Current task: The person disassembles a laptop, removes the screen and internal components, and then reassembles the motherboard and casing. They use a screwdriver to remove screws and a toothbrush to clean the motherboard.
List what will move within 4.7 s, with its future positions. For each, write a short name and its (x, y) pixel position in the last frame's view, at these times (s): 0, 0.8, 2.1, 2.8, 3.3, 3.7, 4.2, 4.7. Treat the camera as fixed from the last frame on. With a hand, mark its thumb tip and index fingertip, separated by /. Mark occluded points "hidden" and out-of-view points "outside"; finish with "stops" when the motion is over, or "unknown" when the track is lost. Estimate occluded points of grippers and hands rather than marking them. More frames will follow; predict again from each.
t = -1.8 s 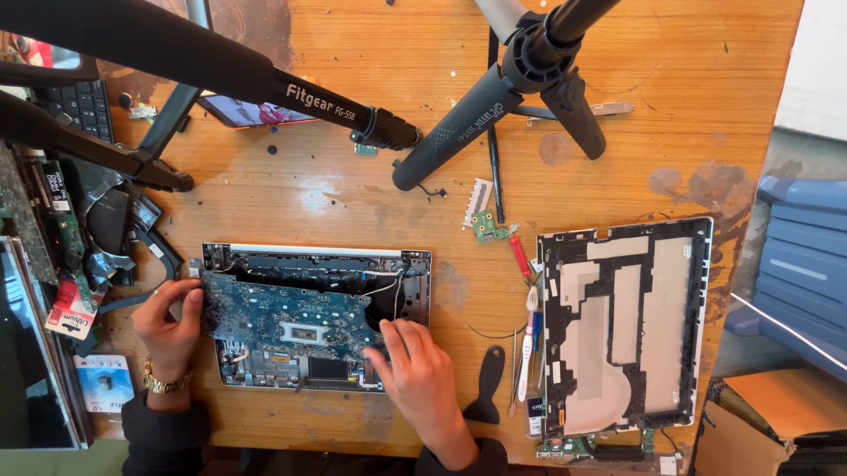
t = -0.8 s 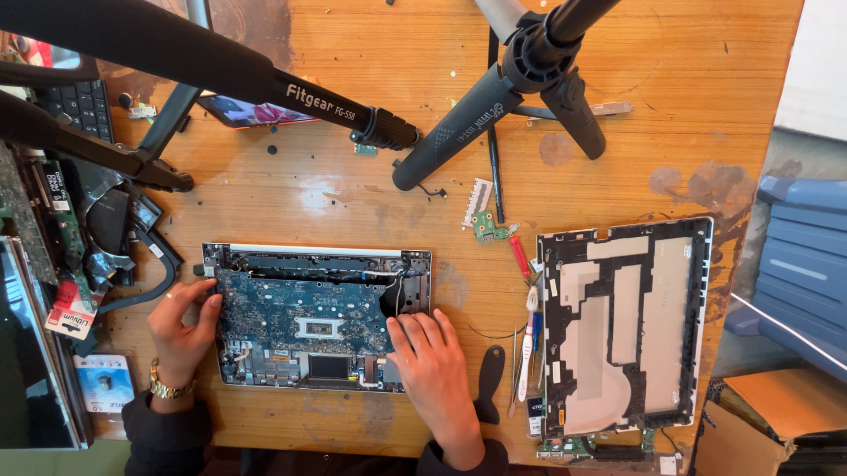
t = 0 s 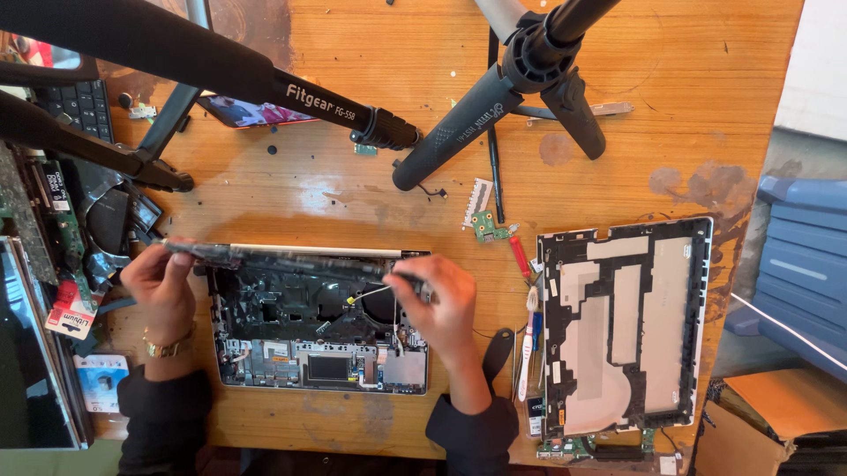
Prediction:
blue laptop motherboard: (294, 263) (303, 236) (302, 236) (303, 238) (300, 241) (299, 284) (310, 321) (308, 315)
left hand: (183, 253)/(190, 247) (207, 236)/(205, 220) (206, 241)/(202, 222) (204, 242)/(202, 219) (203, 242)/(197, 226) (197, 282)/(186, 273) (206, 341)/(208, 309) (215, 343)/(208, 303)
right hand: (386, 280)/(399, 268) (394, 258)/(408, 223) (399, 260)/(405, 258) (442, 240)/(455, 226) (431, 246)/(441, 234) (432, 291)/(440, 269) (433, 334)/(432, 329) (428, 359)/(422, 345)

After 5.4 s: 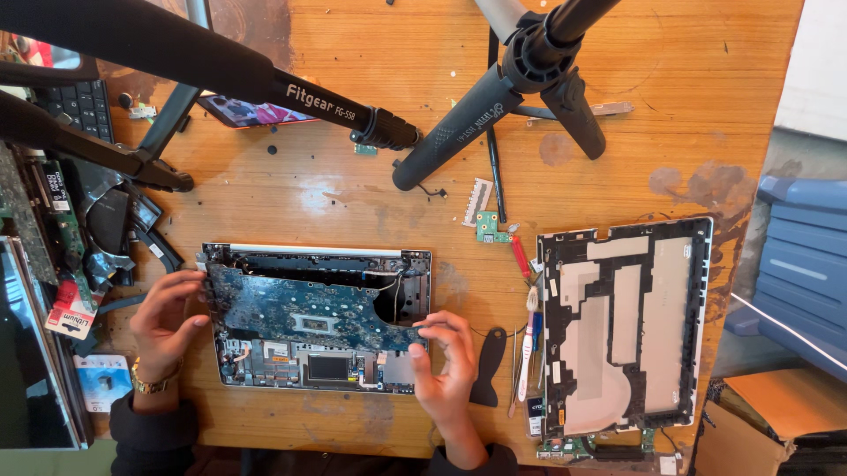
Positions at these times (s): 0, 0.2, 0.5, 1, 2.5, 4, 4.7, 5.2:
left hand: (207, 316)/(195, 286) (200, 306)/(185, 279) (211, 307)/(196, 288) (215, 301)/(201, 284) (121, 346)/(189, 292) (138, 311)/(184, 290) (226, 321)/(213, 301) (218, 315)/(205, 302)
right hand: (411, 344)/(420, 334) (407, 341)/(418, 331) (408, 338)/(421, 329) (396, 332)/(408, 327) (392, 369)/(394, 346) (393, 372)/(396, 349) (413, 374)/(419, 338) (416, 365)/(417, 330)

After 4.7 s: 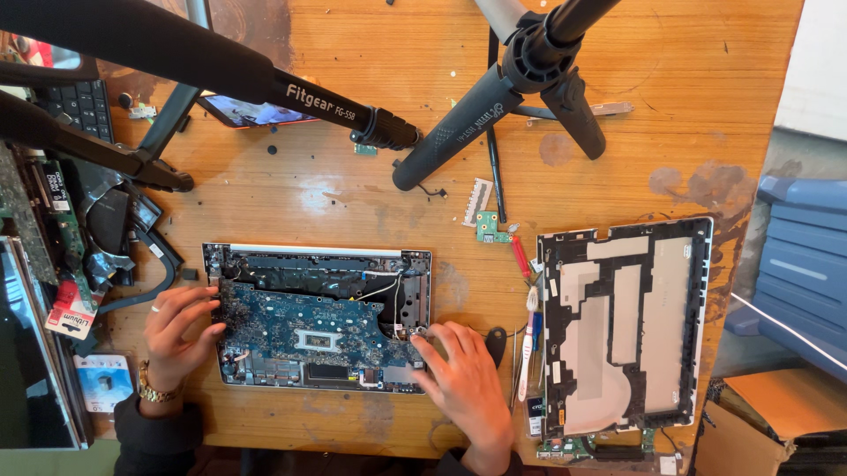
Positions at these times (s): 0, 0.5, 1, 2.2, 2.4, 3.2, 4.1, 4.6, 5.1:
white and pink toothbrush: (527, 344) (527, 344) (527, 344) (527, 344) (527, 344) (527, 344) (527, 345) (518, 363) (485, 356)
left hand: (226, 321)/(213, 301) (218, 315)/(205, 302) (208, 310)/(196, 297) (223, 306)/(211, 292) (256, 359)/(244, 314) (267, 363)/(259, 305) (334, 371)/(353, 329) stops
right hand: (413, 374)/(419, 338) (416, 365)/(417, 331) (410, 371)/(415, 345) (383, 372)/(392, 334) (375, 365)/(381, 335) (377, 373)/(389, 334) (514, 382)/(528, 383) (509, 353)/(528, 347) (512, 375)/(519, 366)

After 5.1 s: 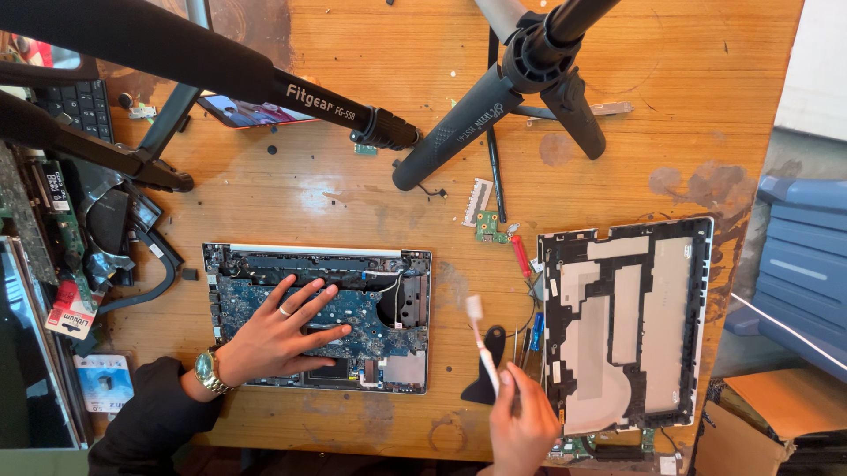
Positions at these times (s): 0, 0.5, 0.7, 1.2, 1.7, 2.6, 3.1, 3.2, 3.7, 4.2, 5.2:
white and pink toothbrush: (486, 356) (459, 356) stops
metal tweezers: hidden (516, 369) (519, 368) (505, 393) (422, 424) (410, 434) (386, 415) (389, 397) (379, 391) (361, 410) (404, 397)
right hand: (513, 375)/(519, 365) (509, 368)/(523, 370) (509, 367)/(524, 369) (487, 404)/(494, 394) (410, 425)/(410, 413) (390, 419)/(399, 408) (362, 396)/(372, 389) (357, 377)/(370, 376) (357, 373)/(378, 381) (335, 399)/(350, 395) (386, 373)/(397, 380)

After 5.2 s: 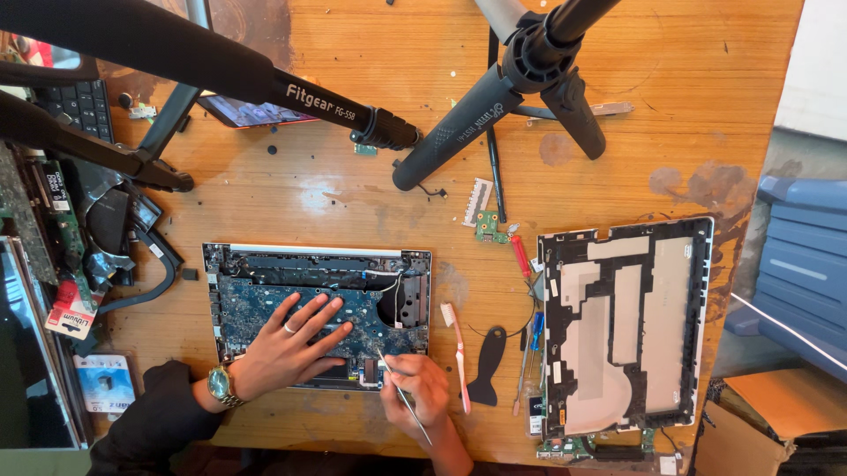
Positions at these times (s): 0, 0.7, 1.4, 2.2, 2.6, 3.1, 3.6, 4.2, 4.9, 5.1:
metal tweezers: (404, 397) (393, 394) (381, 389) stops
right hand: (386, 373)/(397, 380) (377, 370)/(385, 372) (369, 367)/(375, 368) stops

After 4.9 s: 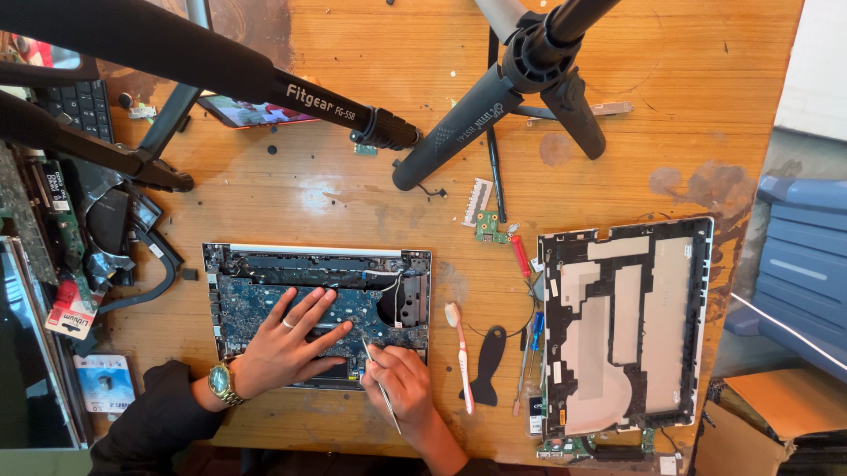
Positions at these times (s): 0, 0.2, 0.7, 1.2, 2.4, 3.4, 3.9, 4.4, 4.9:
metal tweezers: (381, 386) (381, 386) (381, 386) (381, 386) (381, 386) (397, 394) (388, 402) (385, 392) (383, 387)
right hand: (367, 364)/(374, 364) (368, 363)/(374, 364) (367, 363)/(374, 364) (368, 363)/(374, 365) (368, 365)/(376, 367) (378, 367)/(391, 374) (373, 377)/(381, 376) (372, 368)/(380, 368) (372, 366)/(378, 366)

